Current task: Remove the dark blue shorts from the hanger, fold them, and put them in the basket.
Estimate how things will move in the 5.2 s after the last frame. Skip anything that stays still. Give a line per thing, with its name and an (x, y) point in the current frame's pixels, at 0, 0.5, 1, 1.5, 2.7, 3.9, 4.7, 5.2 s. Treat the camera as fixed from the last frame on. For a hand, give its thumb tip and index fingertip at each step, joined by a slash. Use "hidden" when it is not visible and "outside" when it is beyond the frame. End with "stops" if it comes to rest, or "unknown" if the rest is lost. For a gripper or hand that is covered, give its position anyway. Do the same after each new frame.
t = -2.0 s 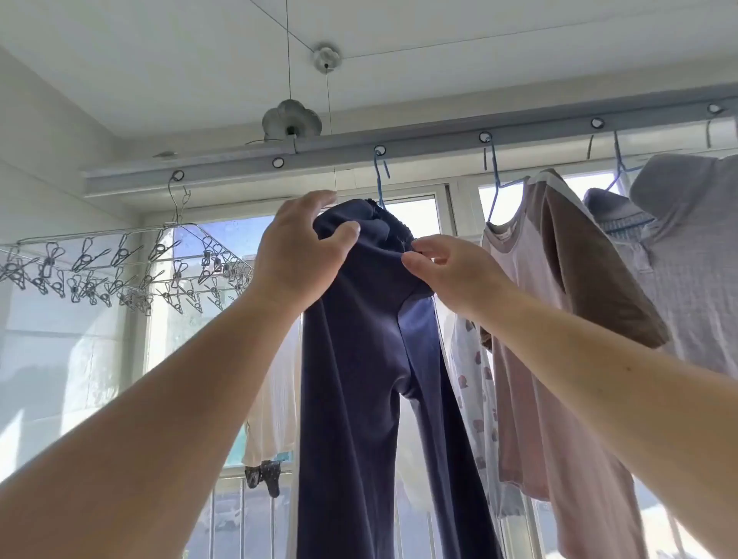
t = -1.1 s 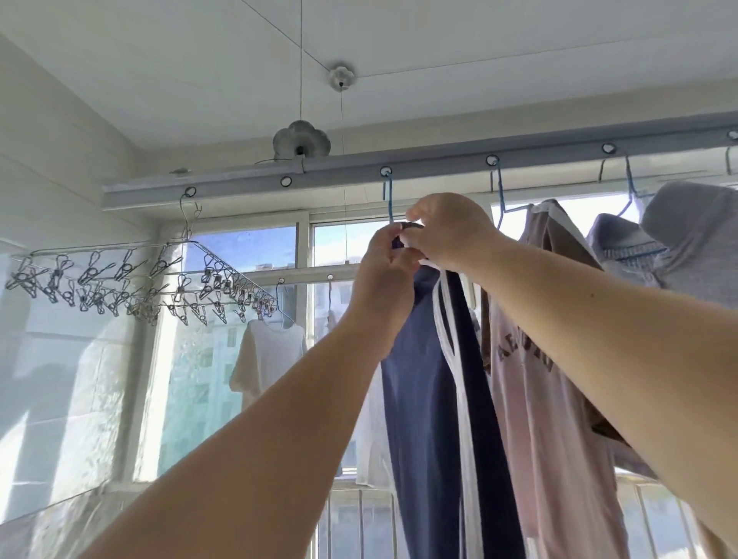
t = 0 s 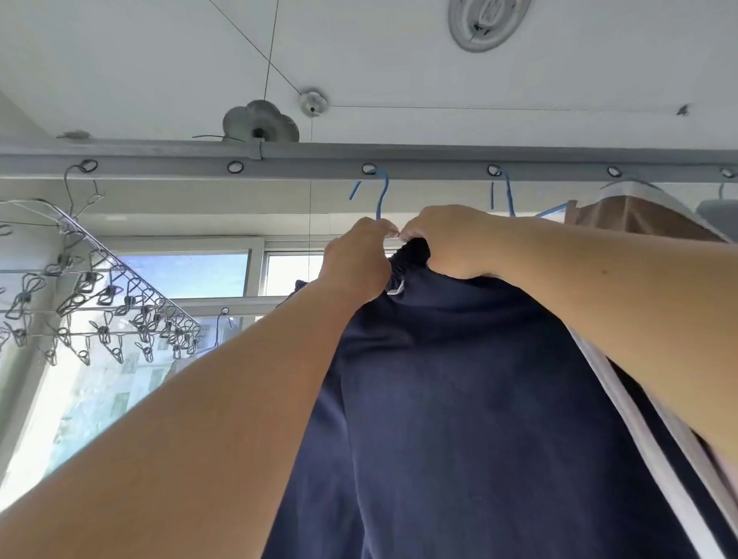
dark blue pants with white stripes: (473, 421) (492, 437) (492, 447) (478, 440) (518, 494) (621, 549) (508, 558) outside
blue clothes hanger: (379, 214) (417, 233) (447, 244) (432, 244) (453, 239) (513, 248) (543, 210) (422, 291)
left hand: (366, 259)/(396, 226) (421, 249)/(437, 227) (485, 261)/(441, 238) (459, 256)/(437, 240) (512, 252)/(452, 240) (550, 249)/(510, 247) (543, 201)/(526, 155) (473, 345)/(468, 280)
right hand: (434, 247)/(397, 232) (446, 268)/(436, 248) (496, 297)/(513, 276) (468, 282)/(479, 269) (643, 376)/(553, 286) (648, 333)/(677, 302) (515, 345)/(520, 331) (478, 479)/(478, 460)

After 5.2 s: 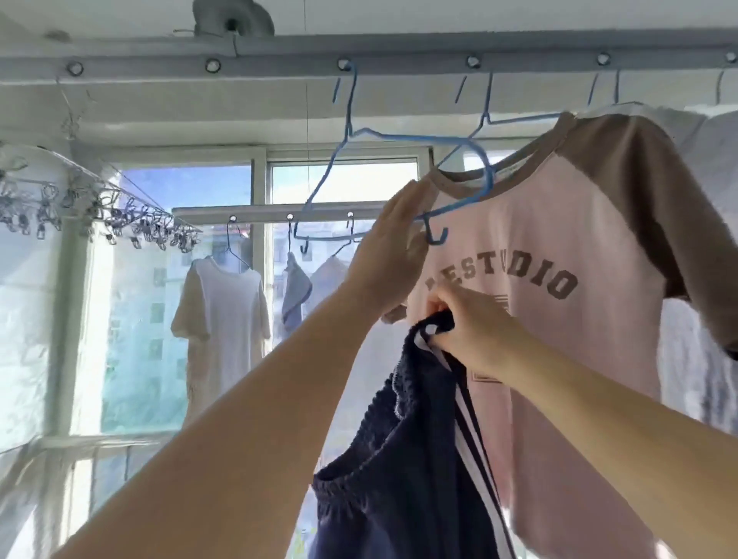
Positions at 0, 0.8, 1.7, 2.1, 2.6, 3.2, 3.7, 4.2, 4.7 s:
dark blue pants with white stripes: (415, 467) outside outside outside outside outside outside outside outside
left hand: (425, 228)/(426, 174) outside outside outside outside outside outside outside outside
right hand: (425, 330)/(425, 316) (465, 489)/(448, 463) outside outside outside outside outside outside outside

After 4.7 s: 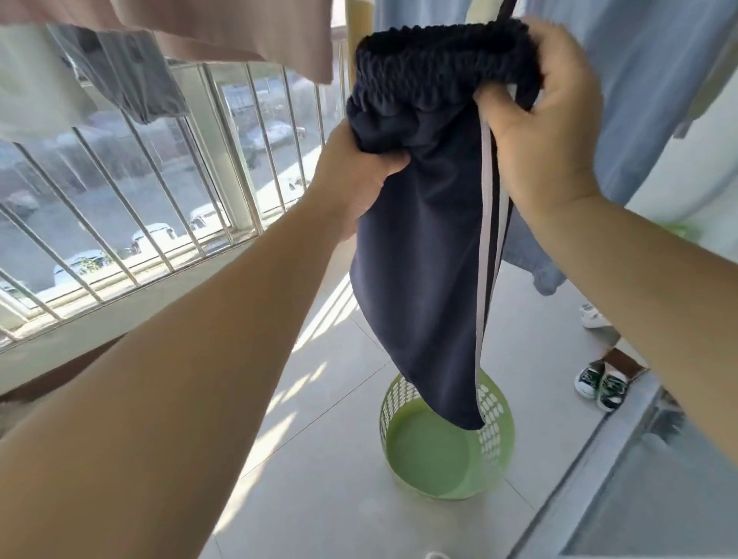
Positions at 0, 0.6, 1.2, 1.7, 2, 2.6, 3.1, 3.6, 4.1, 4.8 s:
dark blue pants with white stripes: (429, 219) (450, 333) (459, 328) (446, 432) (438, 416) (434, 424) (431, 451) (297, 434) stops
green laundry basket: (445, 438) (445, 438) (445, 438) (445, 438) (445, 438) (445, 438) (445, 438) (445, 438) (446, 426) (337, 407)
left hand: (409, 164)/(404, 132) (456, 294)/(448, 275) (469, 319)/(456, 303) (447, 420)/(444, 409) (442, 396)/(439, 385) (429, 401)/(431, 397) (407, 467)/(420, 466) (415, 438)/(421, 424) (381, 439)/(383, 437) (272, 431)/(273, 429)
right hand: (486, 73)/(491, 41) (499, 274)/(501, 257) (506, 313)/(509, 295) (476, 416)/(477, 398) (468, 386)/(468, 371) (460, 402)/(456, 389) (454, 478)/(445, 479) (452, 438)/(443, 436) (411, 441)/(395, 429) (323, 431)/(313, 423)

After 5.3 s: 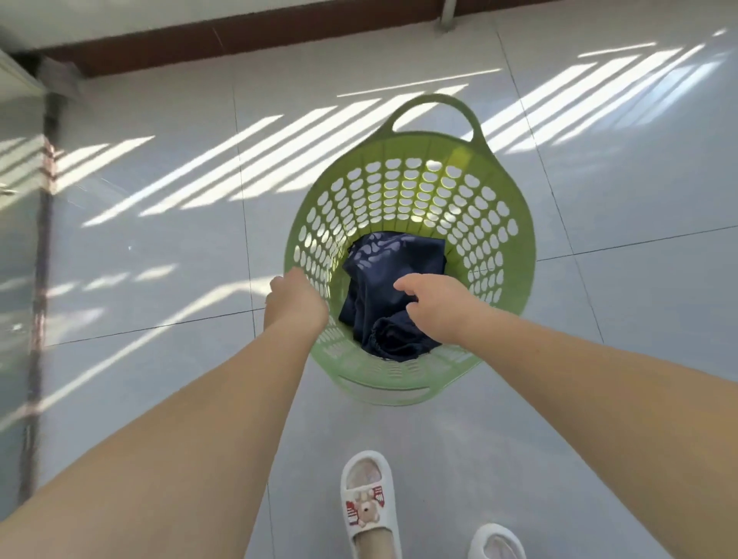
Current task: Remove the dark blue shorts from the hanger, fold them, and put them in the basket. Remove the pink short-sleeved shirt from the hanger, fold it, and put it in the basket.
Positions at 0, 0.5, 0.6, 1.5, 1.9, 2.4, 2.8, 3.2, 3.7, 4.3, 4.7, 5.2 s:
left hand: (299, 299)/(301, 274) (447, 160)/outside unknown
right hand: (413, 298)/(393, 278) (565, 43)/(475, 107) unknown

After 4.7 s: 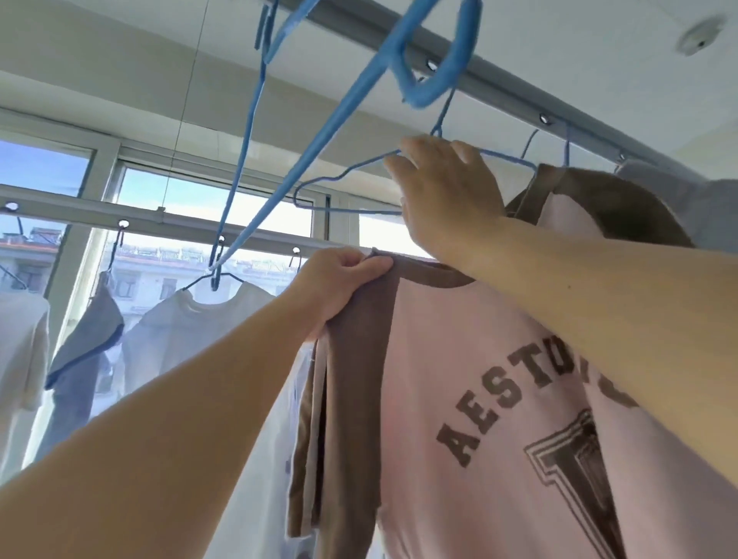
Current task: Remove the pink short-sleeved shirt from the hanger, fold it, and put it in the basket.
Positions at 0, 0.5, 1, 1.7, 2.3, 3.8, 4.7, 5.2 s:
pink T-shirt with brown sleeves: (519, 403) outside outside outside outside hidden outside outside
blue clothes hanger: (415, 173) (376, 243) hidden hidden hidden hidden hidden hidden
left hand: (390, 259)/(383, 280) (416, 484)/(377, 496) outside outside outside outside outside outside
right hand: (412, 183)/(392, 157) (401, 447)/(378, 408) outside outside outside outside outside outside

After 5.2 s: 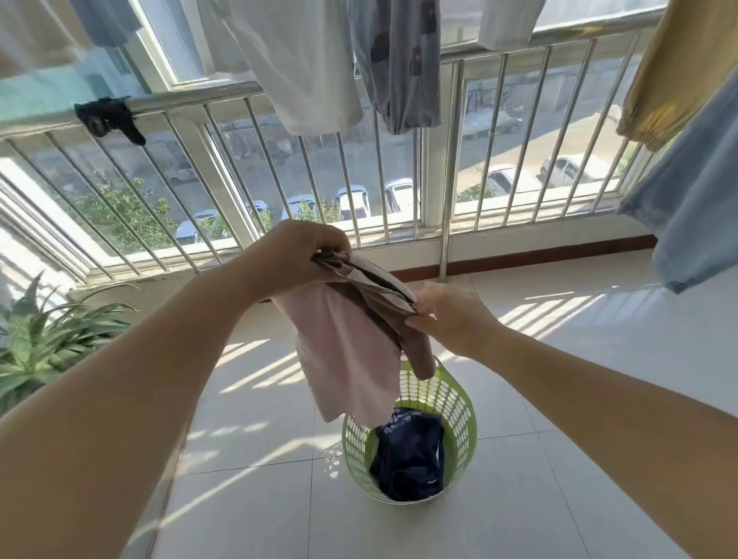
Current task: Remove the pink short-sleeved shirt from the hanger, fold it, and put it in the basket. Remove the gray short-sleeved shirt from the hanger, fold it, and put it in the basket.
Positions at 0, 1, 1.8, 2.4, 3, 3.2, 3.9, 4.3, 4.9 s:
pink T-shirt with brown sleeves: (355, 340) (397, 347) (395, 374) (416, 412) (424, 427) (418, 443) (418, 443) (418, 443) hidden
left hand: (347, 271)/(343, 266) (372, 371)/(380, 371) (381, 384)/(394, 384) (407, 463)/(419, 466) (413, 431)/(418, 406) (415, 453)/(422, 428) (443, 354)/(451, 350) (482, 253)/(492, 252) unknown
right hand: (405, 314)/(409, 314) (426, 359)/(430, 346) (428, 372)/(411, 378) (449, 445)/(434, 455) (443, 423)/(435, 415) (445, 432)/(437, 428) (451, 349)/(444, 345) (484, 248)/(477, 243) outside

